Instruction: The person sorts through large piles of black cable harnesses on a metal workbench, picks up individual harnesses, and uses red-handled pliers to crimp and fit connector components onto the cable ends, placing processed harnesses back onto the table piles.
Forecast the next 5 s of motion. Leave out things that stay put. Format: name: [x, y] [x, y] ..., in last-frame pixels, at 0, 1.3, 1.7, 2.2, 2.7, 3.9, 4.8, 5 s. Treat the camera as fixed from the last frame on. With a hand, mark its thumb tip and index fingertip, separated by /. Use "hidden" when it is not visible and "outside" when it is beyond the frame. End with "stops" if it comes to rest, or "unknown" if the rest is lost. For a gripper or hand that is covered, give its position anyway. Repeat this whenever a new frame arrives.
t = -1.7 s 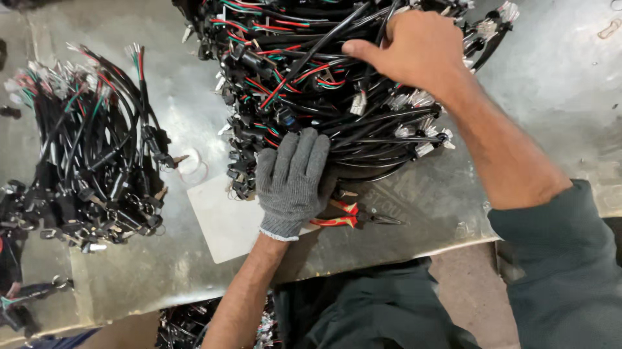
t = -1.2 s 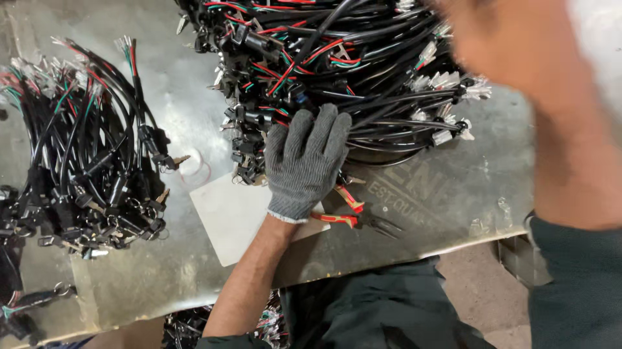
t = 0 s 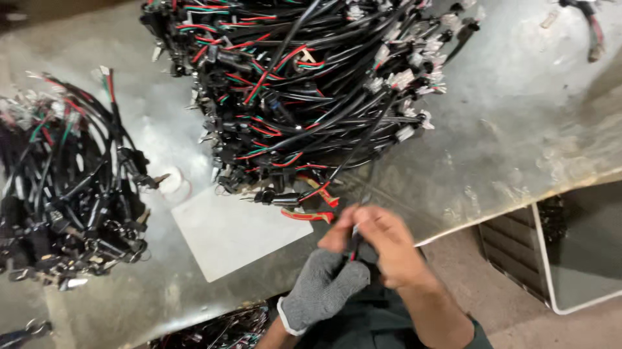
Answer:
red-handled needle-nose pliers: [326, 207] [326, 207] [326, 207] [326, 207] [326, 207] [326, 207] [336, 219] [380, 208]
black key-switch cable harness: [365, 199] [420, 281] [345, 198] [266, 249] [242, 238] [252, 248] [234, 210] [290, 184]
left hand: [345, 266]/[346, 255] [412, 309]/[396, 275] [317, 267]/[336, 280] [326, 261]/[315, 237] [339, 263]/[321, 233] [331, 298]/[330, 289] [263, 267]/[276, 248] [291, 270]/[300, 247]
right hand: [367, 208]/[345, 220] [554, 280]/[544, 296] [439, 158]/[398, 159] [352, 254]/[340, 227] [357, 253]/[342, 229] [334, 297]/[318, 288] [356, 229]/[346, 201] [411, 216]/[379, 192]

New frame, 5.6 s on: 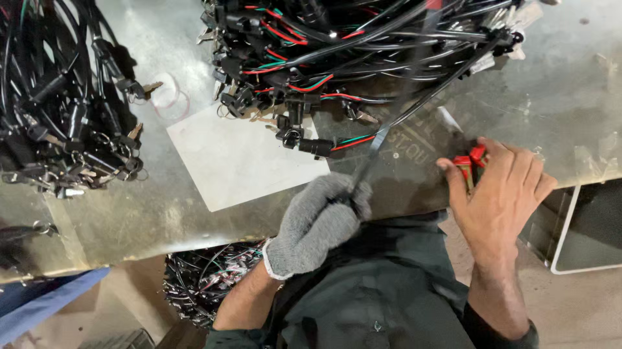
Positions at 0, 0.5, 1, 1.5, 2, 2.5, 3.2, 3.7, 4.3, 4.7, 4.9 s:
red-handled needle-nose pliers: [469, 159] [395, 197] [390, 188] [386, 187] [396, 184] [401, 197] [399, 203] [393, 196] [410, 156] stops
black key-switch cable harness: [383, 134] [476, 176] [429, 158] [428, 92] [428, 94] [428, 110] [452, 177] [437, 169] hidden hidden hidden
black key-switch cable harness: [428, 97] [428, 97] [428, 97] [428, 97] [428, 97] [428, 97] [428, 97] [428, 97] [409, 107] [442, 121] [392, 201]
left hand: [344, 212]/[355, 190] [358, 219]/[360, 168] [352, 247]/[351, 168] [348, 226]/[347, 170] [366, 221]/[346, 163] [357, 213]/[356, 176] [377, 252]/[378, 182] [360, 233]/[350, 168] [328, 180]/[316, 139] [401, 244]/[395, 198] [379, 226]/[382, 194]
right hand: [444, 167]/[486, 144] [395, 208]/[387, 187] [361, 188]/[385, 169] [373, 186]/[376, 166] [376, 180]/[380, 163] [382, 194]/[402, 184] [360, 190]/[378, 178] [375, 196]/[390, 174] [368, 161]/[354, 148] [464, 162]/[410, 158] [439, 246]/[410, 238]

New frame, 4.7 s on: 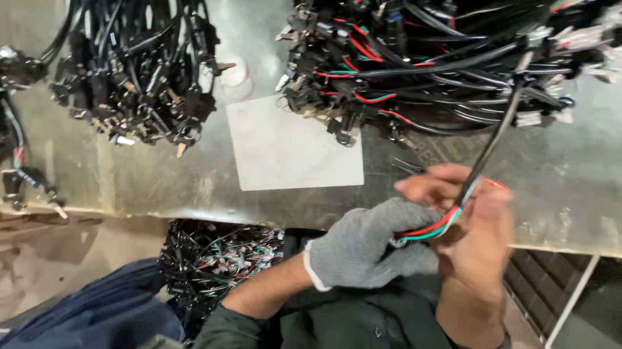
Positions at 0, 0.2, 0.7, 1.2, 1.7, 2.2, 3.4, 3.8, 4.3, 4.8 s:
red-handled needle-nose pliers: [442, 181] [442, 181] [442, 181] [442, 181] [442, 181] [442, 181] [442, 181] [442, 181] [491, 197] [409, 200]
black key-switch cable harness: [483, 160] [419, 220] [348, 197] [427, 260] [434, 131] [297, 174] [317, 208] [348, 109] [442, 138] [468, 159]
left hand: [415, 265]/[420, 221] [397, 244]/[407, 215] [286, 161]/[315, 153] [433, 306]/[443, 306] [376, 195]/[380, 190] [370, 214]/[352, 164] [381, 250]/[388, 235] [373, 201]/[383, 174] [363, 208]/[381, 194] [363, 224]/[370, 174]
right hand: [497, 200]/[443, 187] [460, 269]/[430, 258] [371, 218]/[376, 211] [475, 293]/[466, 270] [475, 192]/[447, 147] [388, 210]/[384, 187] [407, 243]/[379, 212] [395, 208]/[408, 191] [439, 200]/[451, 188] [379, 194]/[408, 189]

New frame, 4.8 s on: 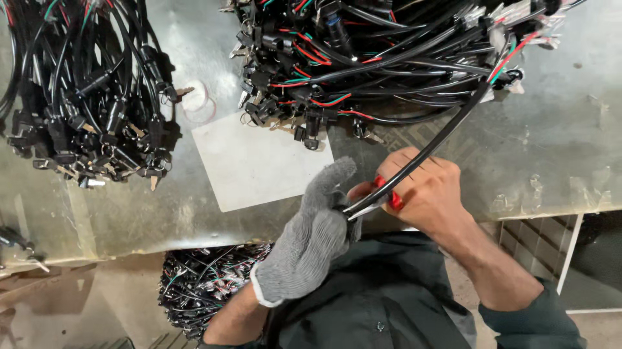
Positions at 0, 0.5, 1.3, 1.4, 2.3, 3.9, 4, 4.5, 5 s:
red-handled needle-nose pliers: [388, 193] [391, 205] [404, 200] [401, 202] [396, 219] [396, 167] stops
black key-switch cable harness: [433, 143] [426, 119] [439, 128] [454, 136] [449, 142] hidden hidden hidden hidden
left hand: [344, 225]/[344, 174] [363, 227]/[345, 180] [369, 245]/[370, 182] [374, 253]/[377, 188] [358, 231]/[355, 188] [199, 165]/[131, 133] [169, 141]/[106, 116] unknown
right hand: [361, 191]/[386, 181] [375, 206]/[387, 189] [392, 193]/[397, 174] [391, 201]/[392, 181] [376, 211]/[396, 199] [327, 210]/[373, 175] [287, 283]/[309, 249] [288, 319]/[307, 298] [325, 309]/[339, 287]

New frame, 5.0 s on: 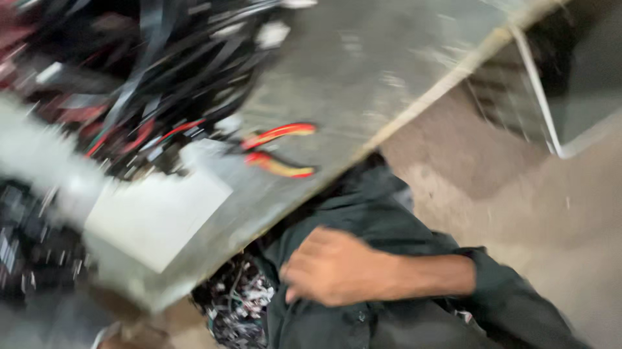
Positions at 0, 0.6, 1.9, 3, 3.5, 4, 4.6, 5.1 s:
black key-switch cable harness: hidden [161, 80] [234, 223] [218, 145] [194, 242] [173, 225] [169, 226] [176, 181]
left hand: [60, 271]/[11, 280] [176, 199]/[136, 185] [195, 224]/[164, 202] [223, 206]/[252, 187] [248, 213]/[221, 201] [257, 208]/[216, 176] [248, 205]/[210, 171] [268, 220]/[235, 178]
right hand: [299, 298]/[300, 273] [151, 86]/[145, 82] [277, 205]/[273, 197] [239, 154]/[223, 124] [266, 199]/[240, 173] [278, 192]/[249, 174] [263, 197]/[257, 172] [280, 201]/[284, 196]

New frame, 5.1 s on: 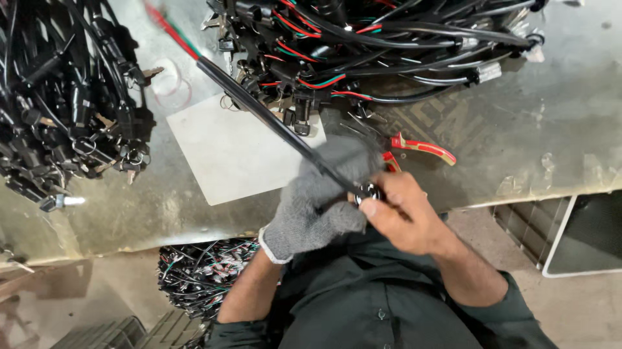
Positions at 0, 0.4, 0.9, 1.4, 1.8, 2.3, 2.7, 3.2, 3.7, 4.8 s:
red-handled needle-nose pliers: [396, 149] [396, 149] [396, 149] [460, 177] [385, 177] [383, 184] [394, 197] [393, 203] [396, 201] [379, 166]
black key-switch cable harness: [284, 131] [274, 238] [285, 81] [426, 89] [432, 131] [424, 104] [434, 112] [448, 112] [467, 179] [126, 86]
left hand: [369, 220]/[360, 165] [343, 260]/[357, 240] [331, 187]/[333, 151] [350, 204]/[365, 174] [339, 200]/[341, 149] [371, 223]/[348, 166] [355, 226]/[347, 178] [353, 211]/[353, 178] [374, 254]/[389, 186] [334, 131]/[290, 82]
right hand: [363, 203]/[362, 198] [372, 244]/[342, 222] [359, 204]/[389, 159] [397, 177]/[398, 162] [356, 174]/[385, 163] [367, 187]/[372, 165] [383, 201]/[388, 180] [377, 209]/[391, 188] [365, 199]/[381, 183] [425, 42]/[430, 24]

